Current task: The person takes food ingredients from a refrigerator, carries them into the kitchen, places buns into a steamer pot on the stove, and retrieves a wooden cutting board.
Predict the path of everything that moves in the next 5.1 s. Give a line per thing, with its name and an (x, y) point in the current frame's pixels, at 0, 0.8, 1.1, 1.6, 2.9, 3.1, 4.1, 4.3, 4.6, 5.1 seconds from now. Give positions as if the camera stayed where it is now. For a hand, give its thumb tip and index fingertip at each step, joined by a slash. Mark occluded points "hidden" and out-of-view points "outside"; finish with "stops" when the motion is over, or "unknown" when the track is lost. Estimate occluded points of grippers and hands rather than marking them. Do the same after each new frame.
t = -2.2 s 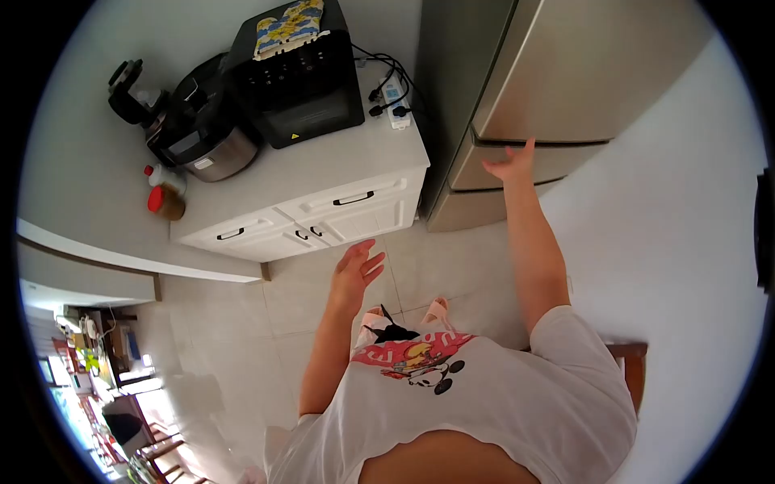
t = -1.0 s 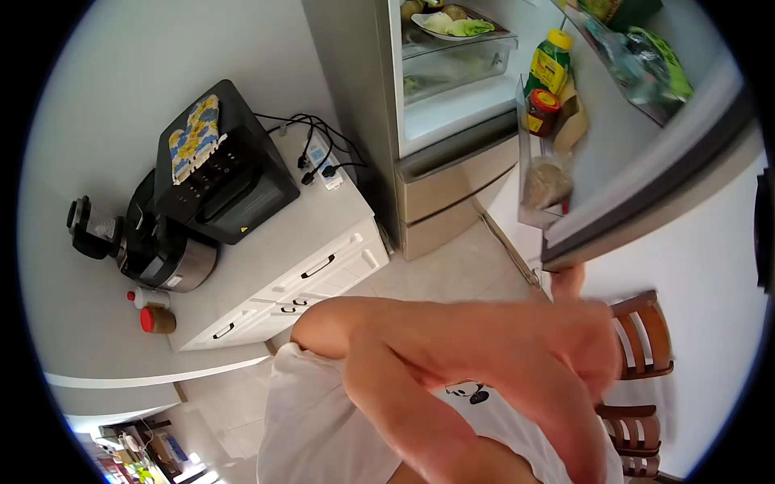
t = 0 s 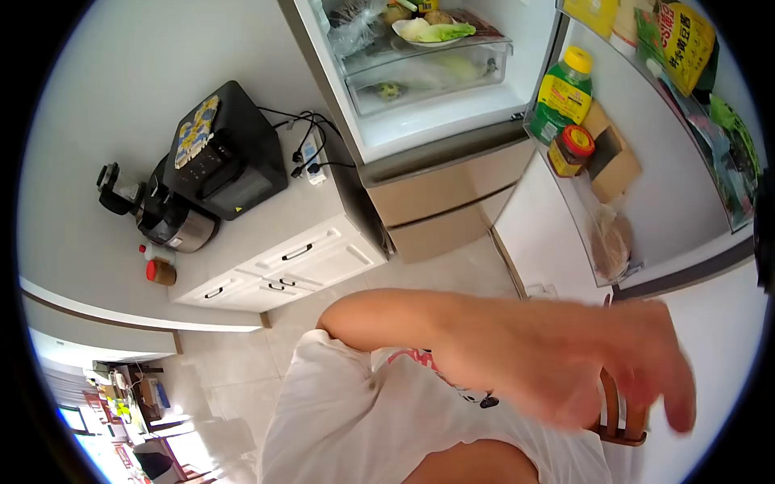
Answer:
white bowl of stir-fried food: hidden outside outside outside outside outside outside outside (465, 61) (536, 270)
left hand: (583, 436)/(646, 442) (403, 166)/(399, 161) (387, 137)/(385, 132) (391, 152)/(390, 155) (399, 156)/(397, 160) (387, 150)/(382, 140) (377, 101)/(369, 78) (390, 103)/(391, 82) (421, 139)/(431, 122) (493, 242)/(501, 230)
right hand: (637, 296)/(631, 290) (462, 161)/(458, 168) (463, 71)/(461, 71) (450, 29)/(451, 19) outside outside outside outside (515, 72)/(505, 70) (565, 314)/(569, 297)

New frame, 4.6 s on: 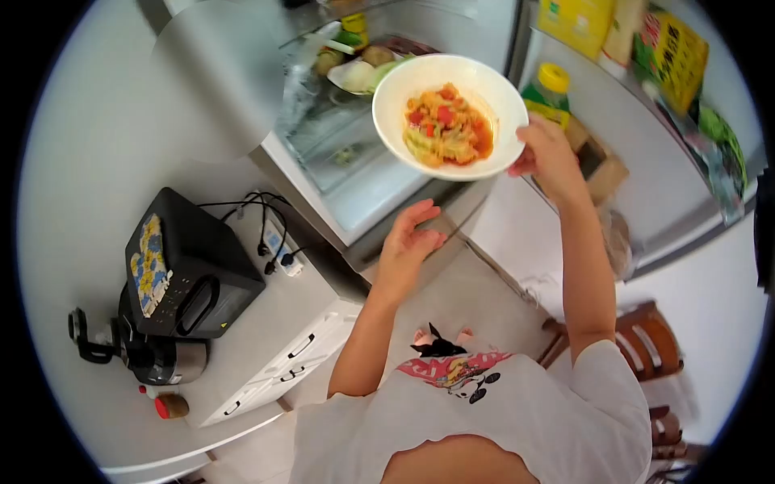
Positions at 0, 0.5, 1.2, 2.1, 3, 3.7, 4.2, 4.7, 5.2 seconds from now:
white bowl of stir-fried food: (449, 117) (555, 296) (578, 439) outside hidden hidden hidden hidden hidden
left hand: (432, 233)/(430, 202) (517, 295)/(518, 278) (584, 362)/(592, 356) (588, 471)/(599, 461) (512, 340)/(510, 308) (469, 218)/(449, 191) (434, 199)/(411, 178) (401, 191)/(379, 172) (390, 199)/(372, 183)
right hand: (521, 130)/(502, 124) (594, 326)/(591, 309) (550, 459)/(554, 458) outside (536, 338)/(525, 329) (489, 182)/(476, 182) (455, 156)/(441, 157) (423, 144)/(412, 146) (420, 122)/(410, 126)

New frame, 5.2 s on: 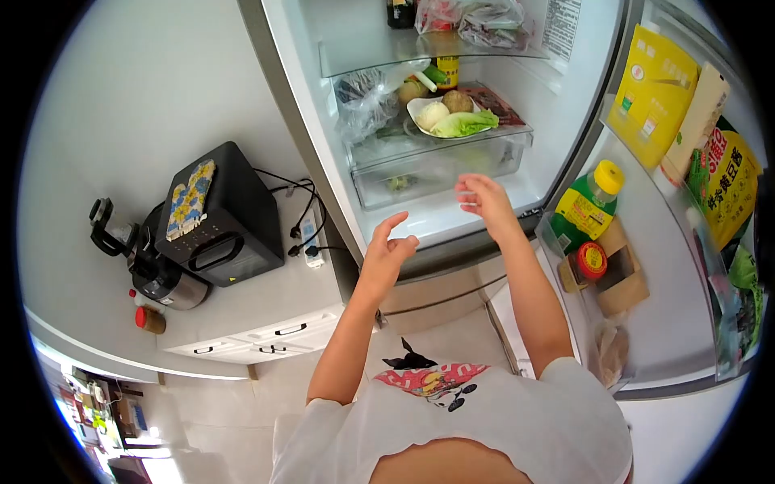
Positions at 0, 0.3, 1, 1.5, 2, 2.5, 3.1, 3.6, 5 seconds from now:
white square plate with buns: (449, 117) (449, 117) (454, 122) (461, 192) (439, 238) (423, 238) (421, 234) (420, 232) (419, 222)
lettuce leaf: (465, 123) (465, 123) (473, 127) (494, 189) (467, 223) (451, 222) (445, 212) (443, 209) (441, 198)
cucumber: (435, 75) (435, 75) (435, 75) (435, 75) (435, 75) (435, 75) (435, 75) (432, 71) (476, 87)
left hand: (413, 240)/(405, 219) (406, 250)/(404, 231) (396, 255)/(399, 241) (397, 222)/(413, 220) (400, 261)/(410, 256) (386, 264)/(399, 256) (391, 269)/(397, 258) (390, 267)/(396, 256) (390, 254)/(399, 245)
right hand: (470, 180)/(461, 180) (477, 133)/(475, 135) (478, 135)/(473, 131) (508, 197)/(497, 193) (482, 227)/(469, 217) (494, 176)/(487, 173) (443, 83)/(447, 82) (421, 81)/(436, 64) (485, 102)/(486, 96)

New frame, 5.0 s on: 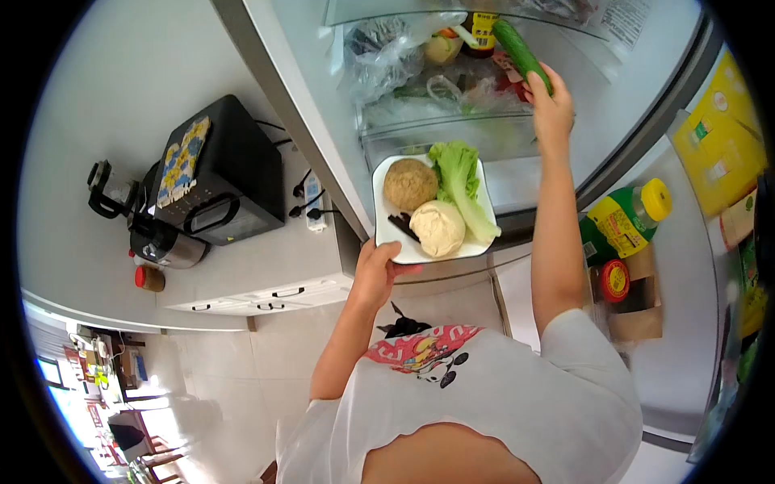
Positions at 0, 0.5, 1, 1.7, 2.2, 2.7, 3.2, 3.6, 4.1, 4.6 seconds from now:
white square plate with buns: (432, 208) (439, 197) (434, 199) (429, 200) (424, 198) (429, 191) (427, 188) (426, 194) (434, 206) (434, 204)
lettuce leaf: (463, 184) (461, 182) (458, 188) (456, 193) (450, 189) (455, 186) (454, 181) (458, 142) (454, 188) (457, 176)
cucumber: (522, 56) (477, 160) (464, 170) (464, 173) (457, 171) (461, 165) (460, 162) (460, 155) (459, 176) (494, 178)
carrot piece: (447, 33) (447, 33) (447, 33) (447, 33) (445, 20) (444, 10) (511, 64) (398, 192) (398, 220) (400, 218)
left hand: (395, 243)/(406, 231) (410, 230)/(418, 218) (400, 235)/(408, 223) (395, 240)/(402, 227) (393, 240)/(399, 226) (398, 233)/(403, 219) (399, 222)/(405, 212) (410, 229)/(418, 214) (403, 241)/(407, 225) (406, 240)/(411, 223)
right hand: (530, 75)/(532, 68) (491, 192)/(504, 161) (483, 195)/(493, 167) (463, 36)/(463, 29) (440, 18)/(445, 12) (453, 14)/(455, 10) (539, 64)/(531, 62) (424, 206)/(420, 187) (473, 193)/(483, 169) (494, 204)/(507, 183)

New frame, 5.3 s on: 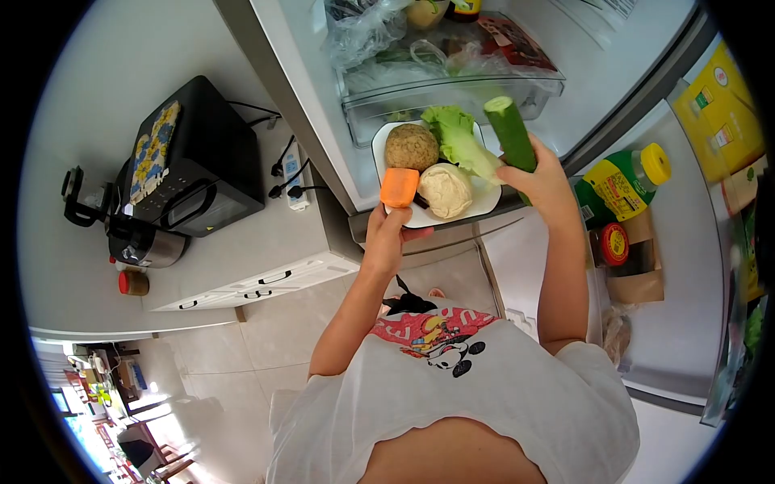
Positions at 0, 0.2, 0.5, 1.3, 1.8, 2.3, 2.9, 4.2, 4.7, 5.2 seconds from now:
white square plate with buns: (437, 173) (437, 173) (436, 166) (426, 168) (423, 168) (432, 162) (429, 165) (493, 227) (512, 264) (527, 282)
lettuce leaf: (461, 143) (465, 134) (477, 119) outside outside outside stops
cucumber: (512, 139) (534, 135) (546, 122) (508, 20) (484, 5) outside (493, 6) (530, 230) (546, 267) (558, 285)
carrot piece: (398, 188) (398, 186) (398, 181) (385, 190) (384, 191) (390, 185) (387, 189) (450, 222) (466, 253) (483, 273)
left hand: (405, 209)/(410, 194) (404, 209)/(408, 192) (406, 203)/(409, 188) (395, 213)/(396, 193) (393, 214)/(393, 193) (400, 209)/(403, 193) (395, 211)/(400, 195) (443, 244)/(454, 233) (456, 277)/(468, 267) (473, 297)/(488, 286)
right hand: (502, 170)/(504, 145) (516, 160)/(515, 135) (531, 136)/(528, 114) (501, 11)/(498, 7) outside outside outside (546, 248)/(560, 232) (594, 312)/(607, 292) (614, 324)/(623, 309)

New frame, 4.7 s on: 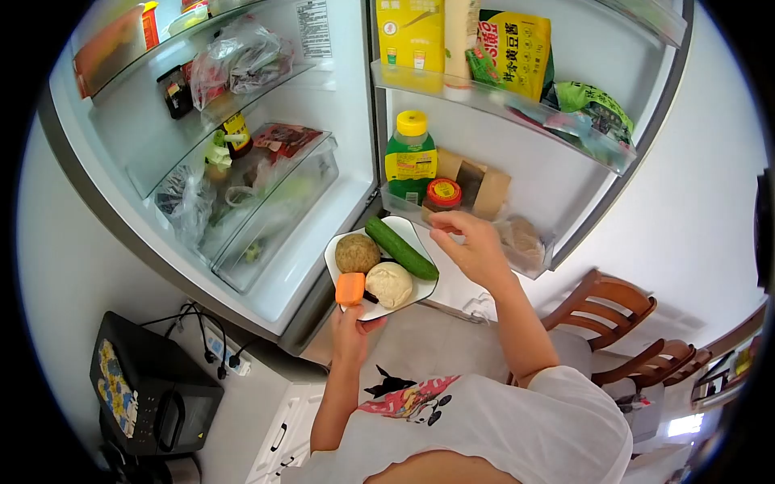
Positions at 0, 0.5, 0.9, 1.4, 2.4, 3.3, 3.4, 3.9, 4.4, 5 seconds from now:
white square plate with buns: (381, 267) (404, 268) (401, 272) (390, 270) (408, 256) (434, 263) (435, 265) (437, 285) (397, 327) (326, 400)
cucumber: (401, 248) (423, 250) (420, 255) (408, 252) (428, 241) (454, 248) (455, 248) (453, 265) (414, 303) (333, 378)
carrot piece: (350, 288) (373, 290) (371, 294) (362, 291) (376, 275) (403, 283) (404, 284) (408, 309) (372, 356) (315, 426)
green and blue food packets: (591, 117) (591, 117) (591, 117) (591, 117) (591, 117) (573, 107) (573, 100) (623, 138) (489, 266) (428, 336)
left hand: (358, 305)/(361, 295) (382, 307)/(386, 294) (380, 309)/(382, 297) (371, 307)/(374, 296) (383, 294)/(386, 279) (410, 302)/(411, 286) (413, 304)/(413, 288) (419, 326)/(414, 308) (386, 371)/(380, 352) (331, 437)/(329, 425)
right hand: (436, 233)/(436, 218) (462, 225)/(461, 213) (469, 237)/(469, 226) (465, 233)/(465, 224) (544, 194)/(545, 173) (594, 130)/(592, 99) (595, 127)/(594, 95) (620, 182)/(643, 152) (495, 284)/(496, 264) (426, 356)/(424, 344)

